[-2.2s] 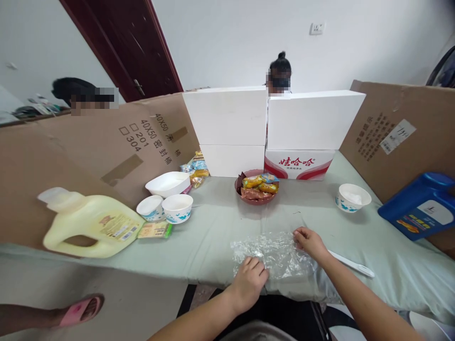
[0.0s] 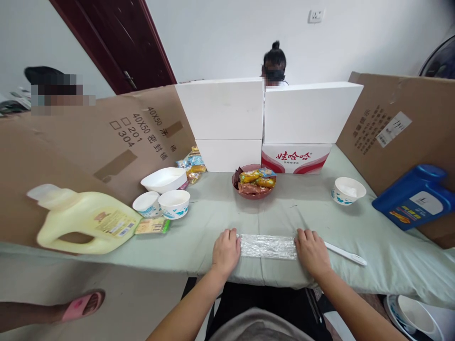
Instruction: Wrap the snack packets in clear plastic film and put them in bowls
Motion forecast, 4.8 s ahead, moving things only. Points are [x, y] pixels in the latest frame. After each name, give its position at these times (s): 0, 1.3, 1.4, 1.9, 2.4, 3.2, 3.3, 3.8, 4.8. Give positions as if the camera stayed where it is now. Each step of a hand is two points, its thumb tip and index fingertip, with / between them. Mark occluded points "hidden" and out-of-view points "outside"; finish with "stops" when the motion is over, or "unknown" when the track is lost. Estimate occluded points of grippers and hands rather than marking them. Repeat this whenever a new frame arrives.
clear plastic film: [267, 247] [272, 259] [272, 256] [266, 243] [266, 244] [261, 237] [264, 238] [270, 250] [265, 240]
left hand: [239, 237]/[239, 232] [286, 287]/[291, 277] [282, 288]/[288, 285] [262, 234]/[261, 238] [256, 233]/[257, 221] [251, 233]/[256, 227] [258, 240]/[263, 238] [265, 254]/[270, 255] [264, 255]/[268, 254]
right hand: [296, 238]/[296, 235] [296, 270]/[294, 262] [298, 261]/[291, 255] [276, 248]/[274, 238] [275, 243]/[274, 237] [266, 275]/[261, 243] [271, 282]/[263, 252] [275, 267]/[271, 269] [275, 240]/[269, 235]

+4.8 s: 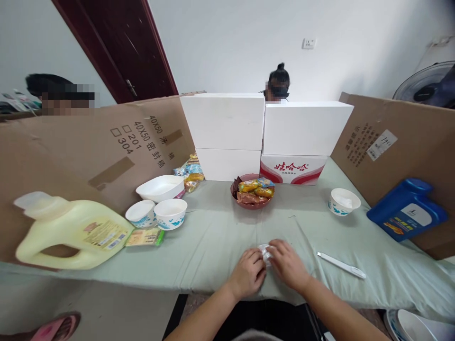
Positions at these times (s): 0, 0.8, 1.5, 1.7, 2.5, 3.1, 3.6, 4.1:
white paper bowl with blue pattern: [344, 202] [343, 201] [346, 197] [343, 189] [333, 161] stops
red bowl of snack packets: [252, 192] [252, 192] [252, 192] [252, 192] [295, 205] [346, 184] [336, 176] [336, 176]
white square dish: [161, 188] [161, 188] [161, 188] [161, 188] [161, 188] [161, 188] [161, 188] [177, 170]
left hand: [264, 270]/[268, 269] [247, 268]/[251, 261] [235, 240]/[236, 229] [234, 221]/[233, 213] [235, 235]/[238, 231] [236, 237]/[240, 232] [199, 199]/[199, 195] [184, 182]/[183, 182]
right hand: [275, 253]/[269, 248] [334, 200]/[339, 200] [342, 202]/[343, 201] unknown

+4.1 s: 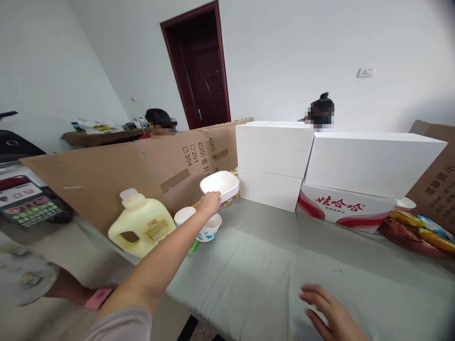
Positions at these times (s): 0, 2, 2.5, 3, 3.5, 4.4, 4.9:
white square dish: [220, 186] [299, 231] stops
clear plastic film: hidden hidden hidden hidden [304, 315] [310, 326] [309, 326]
yellow snack packet: hidden hidden hidden hidden [303, 318] [309, 326] [308, 326]

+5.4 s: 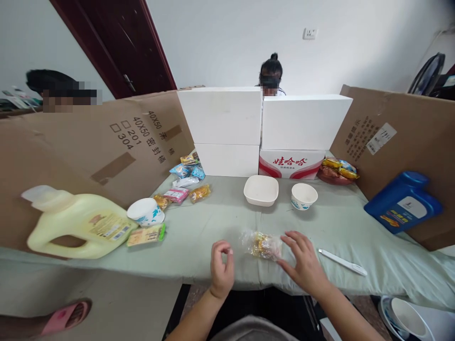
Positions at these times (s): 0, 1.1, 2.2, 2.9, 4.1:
clear plastic film: [259, 244] [271, 242] [262, 255] [262, 251] [267, 245]
yellow snack packet: [264, 246] [270, 247] [268, 200] [264, 193] [264, 193]
left hand: [235, 252]/[234, 249] [261, 242]/[264, 233] [264, 208]/[268, 195] [239, 233]/[241, 224] [236, 228]/[237, 226]
right hand: [282, 257]/[281, 239] [292, 239]/[286, 236] [285, 255]/[283, 235] [286, 255]/[284, 236] [300, 239]/[302, 231]

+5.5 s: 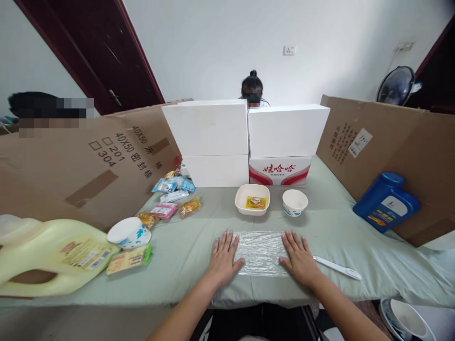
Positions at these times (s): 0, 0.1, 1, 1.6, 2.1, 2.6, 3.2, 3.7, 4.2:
clear plastic film: [260, 253] [260, 253] [259, 244] [259, 243] [259, 245] [265, 251] [267, 255] [262, 252] [262, 250]
left hand: [242, 258]/[240, 238] [234, 264]/[235, 245] [227, 238]/[229, 238] [250, 243]/[251, 232] [238, 248]/[231, 232] [293, 290]/[289, 264] [265, 252]/[266, 258] [258, 241]/[255, 243] [251, 233]/[251, 233]
right hand: [280, 257]/[281, 236] [286, 263]/[284, 242] [290, 237]/[289, 240] [271, 242]/[268, 232] [285, 250]/[283, 236] [297, 263]/[291, 255] [286, 277]/[275, 279] [272, 259]/[275, 264] [260, 295]/[257, 264]

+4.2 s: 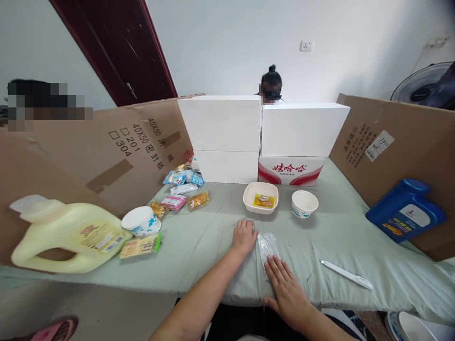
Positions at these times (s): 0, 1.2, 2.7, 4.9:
clear plastic film: [268, 250] [272, 260] [270, 245] hidden
left hand: [258, 232]/[257, 232] [271, 252]/[273, 253] [265, 250]/[269, 242] [256, 238]/[261, 230]
right hand: [264, 295]/[263, 263] [275, 279]/[270, 276] [273, 254]/[266, 248] [295, 306]/[284, 308]

